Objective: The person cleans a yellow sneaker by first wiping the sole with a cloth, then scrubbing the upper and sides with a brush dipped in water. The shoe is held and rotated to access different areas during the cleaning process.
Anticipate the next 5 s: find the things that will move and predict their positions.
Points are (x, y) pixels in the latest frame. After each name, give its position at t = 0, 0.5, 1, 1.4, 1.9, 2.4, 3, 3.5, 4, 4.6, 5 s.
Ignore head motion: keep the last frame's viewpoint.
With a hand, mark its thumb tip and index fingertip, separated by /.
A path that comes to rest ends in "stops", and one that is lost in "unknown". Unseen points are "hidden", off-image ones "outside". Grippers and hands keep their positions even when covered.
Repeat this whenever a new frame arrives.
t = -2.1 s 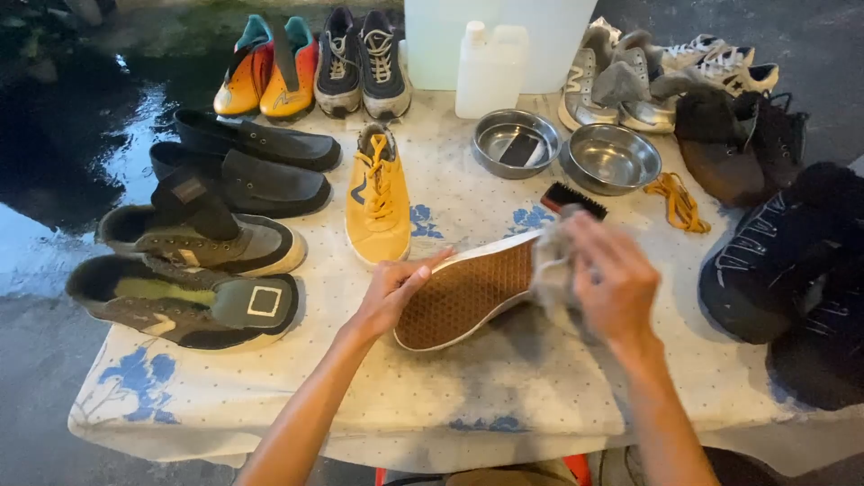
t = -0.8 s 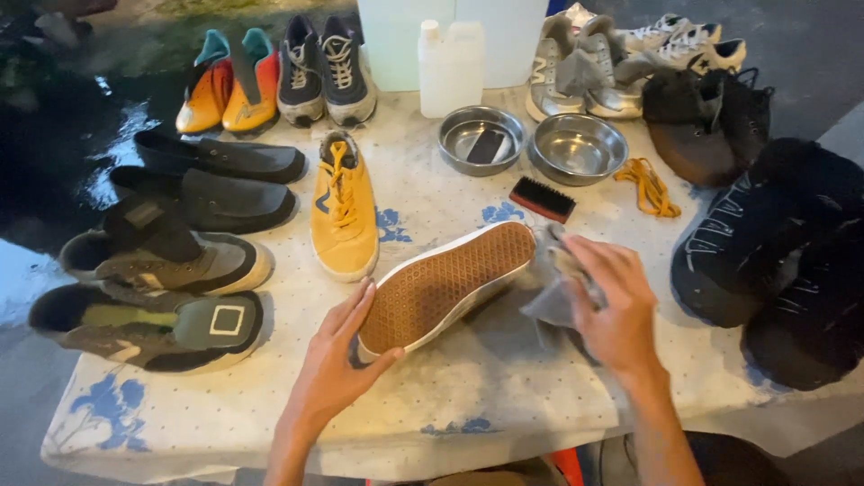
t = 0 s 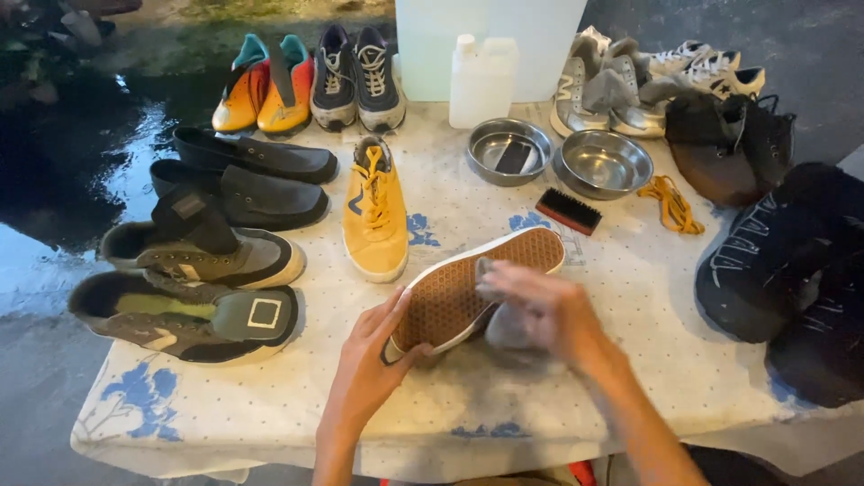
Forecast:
grey cloth: (510, 319) (531, 337) (471, 328) (469, 323) (463, 309) (507, 346) (526, 340) (485, 320) (528, 363) (521, 354) (476, 367)
left hand: (428, 349)/(409, 288) (429, 350)/(399, 283) (429, 351)/(396, 283) (429, 354)/(398, 285) (433, 358)/(403, 288) (425, 357)/(408, 292) (419, 357)/(404, 294) (431, 359)/(405, 290) (422, 364)/(402, 292) (411, 365)/(393, 285) (418, 364)/(403, 292)
right hand: (522, 297)/(486, 282) (464, 300)/(433, 310) (463, 282)/(437, 273) (453, 294)/(442, 280) (458, 292)/(446, 270) (494, 363)/(446, 354) (463, 339)/(429, 336) (494, 309)/(475, 280) (466, 385)/(427, 363) (453, 376)/(411, 356) (465, 366)/(438, 334)

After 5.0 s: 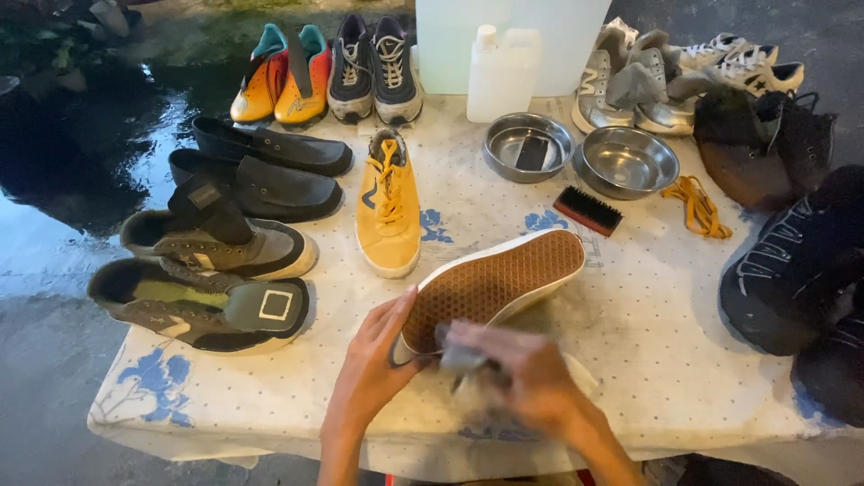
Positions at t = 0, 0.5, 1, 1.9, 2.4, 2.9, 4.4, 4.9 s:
grey cloth: (486, 367) (533, 373) (503, 371) (548, 304) (540, 303) (531, 306) (550, 313) (555, 322)
left hand: (427, 361)/(415, 288) (398, 323)/(401, 278) (399, 329)/(391, 276) (415, 334)/(411, 291) (417, 335)/(412, 290) (418, 334)/(416, 294) (423, 340)/(420, 302) (423, 340)/(423, 303)
right hand: (475, 366)/(448, 333) (460, 352)/(430, 330) (413, 356)/(393, 325) (540, 304)/(527, 277) (539, 308)/(524, 286) (521, 310)/(510, 278) (539, 312)/(553, 278) (549, 324)/(553, 286)

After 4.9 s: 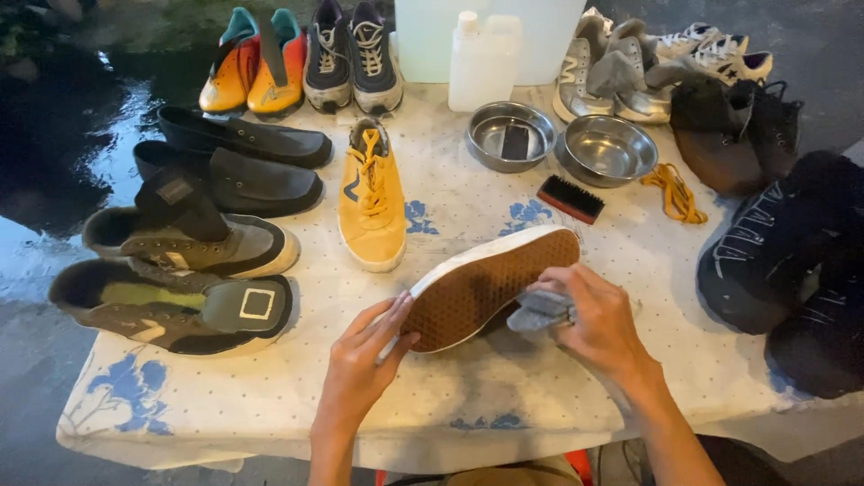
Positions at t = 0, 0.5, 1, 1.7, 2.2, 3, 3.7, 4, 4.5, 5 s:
grey cloth: (543, 312) (554, 321) (531, 310) (551, 289) (558, 281) (530, 322) (539, 305) (565, 290) (604, 259) (497, 291)
right hand: (536, 314)/(540, 277) (525, 332)/(543, 296) (537, 299)/(528, 284) (539, 278)/(543, 253) (536, 279)/(548, 234) (502, 316)/(518, 300) (506, 304)/(533, 280) (532, 281)/(566, 263) (605, 252)/(614, 228) (483, 288)/(475, 263)

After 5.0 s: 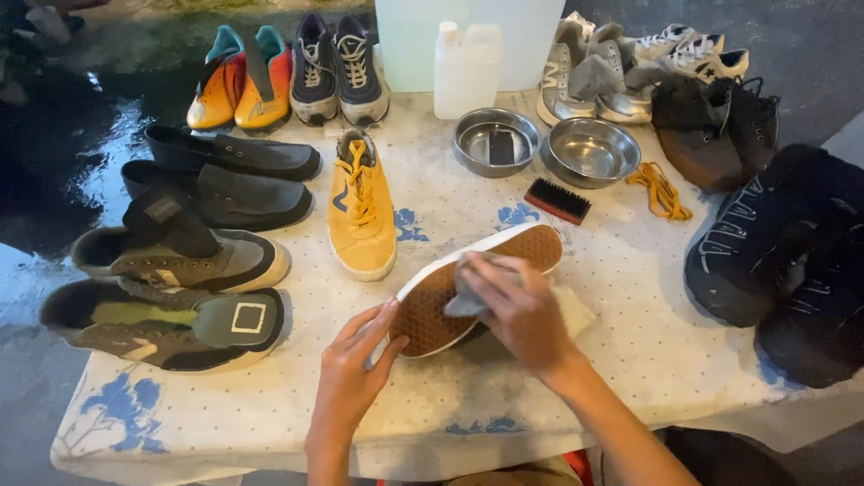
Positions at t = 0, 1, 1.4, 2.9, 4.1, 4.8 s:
unlaced yellow sneaker with brown sole: (470, 289) (469, 281) (485, 258) (495, 279) (492, 275) (465, 258)
grey cloth: (483, 294) (627, 293) stops
left hand: (402, 341)/(396, 301) (410, 337)/(391, 289) (396, 299)/(402, 244) (436, 329)/(426, 256) (437, 297)/(448, 250) (472, 263)/(487, 229)
right hand: (473, 292)/(462, 268) (525, 249)/(519, 213) (541, 262)/(563, 215) (542, 288)/(540, 267) (546, 253)/(543, 247) (498, 225)/(497, 217)

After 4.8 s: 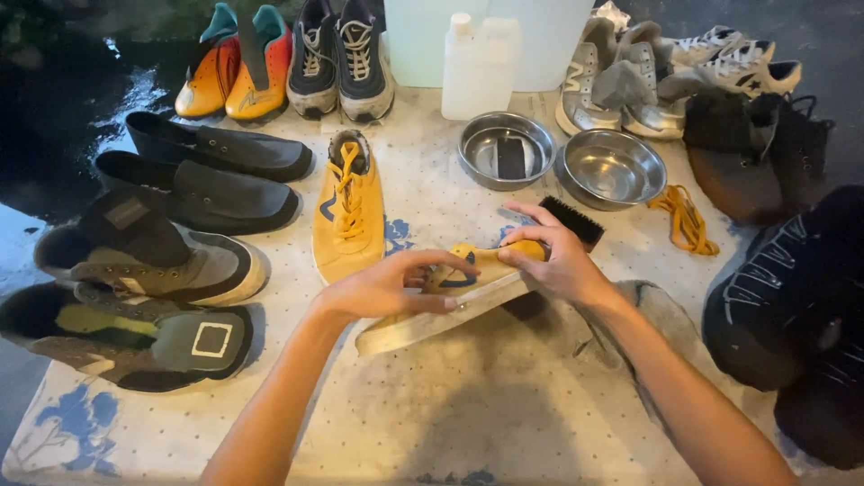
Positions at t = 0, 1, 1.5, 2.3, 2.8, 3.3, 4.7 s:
unlaced yellow sneaker with brown sole: (456, 294) (458, 296) (451, 291) (450, 294) (452, 290) (461, 278) (465, 278)
small black scrub brush: (510, 158) (510, 158) (510, 167) (495, 148) (501, 137) (505, 148) outside
left hand: (460, 310)/(482, 267) (459, 298)/(480, 271) (458, 299)/(480, 272) (456, 298)/(480, 273) (447, 298)/(476, 265) (452, 275)/(473, 253) (456, 277)/(485, 258)
right hand: (498, 256)/(498, 246) (521, 136)/(532, 138) (498, 163)/(523, 145) (499, 171)/(512, 162) (499, 154)/(500, 128) (509, 162)/(502, 145) (550, 28)/outside

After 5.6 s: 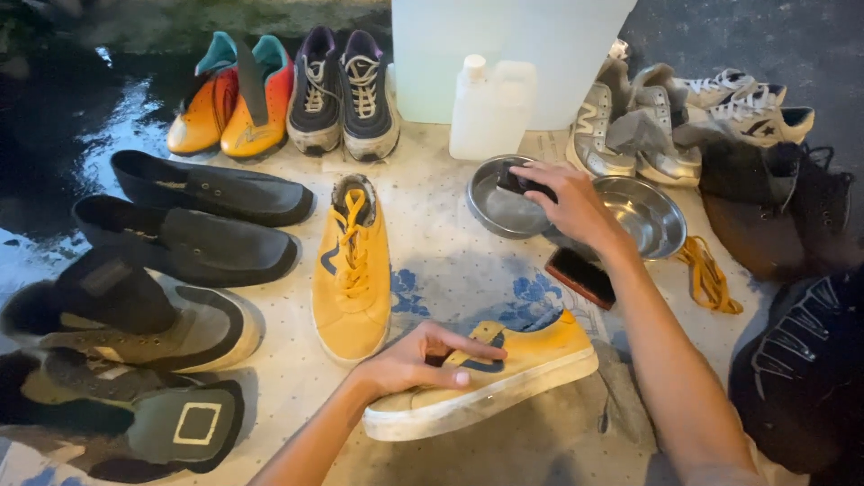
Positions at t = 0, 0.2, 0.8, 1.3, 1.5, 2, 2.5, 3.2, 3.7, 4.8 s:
unlaced yellow sneaker with brown sole: (483, 375) (484, 374) (485, 373) (485, 372) (486, 371) (483, 368) (474, 361) stops
small black scrub brush: (525, 184) (527, 181) (534, 150) (541, 137) (523, 176) (518, 174) (512, 181) (504, 187) stops
left hand: (473, 380)/(504, 348) (473, 378)/(501, 346) (474, 376)/(500, 346) (476, 376)/(502, 345) (475, 376)/(502, 344) (459, 386)/(493, 335) (464, 386)/(491, 330) (463, 381)/(497, 334) stops
right hand: (525, 195)/(511, 175) (529, 194)/(513, 175) (534, 161)/(521, 136) (539, 151)/(534, 125) (523, 187)/(516, 174) (531, 190)/(511, 165) (526, 194)/(505, 176) (521, 200)/(499, 183) (519, 202)/(499, 186) (519, 200)/(510, 183)

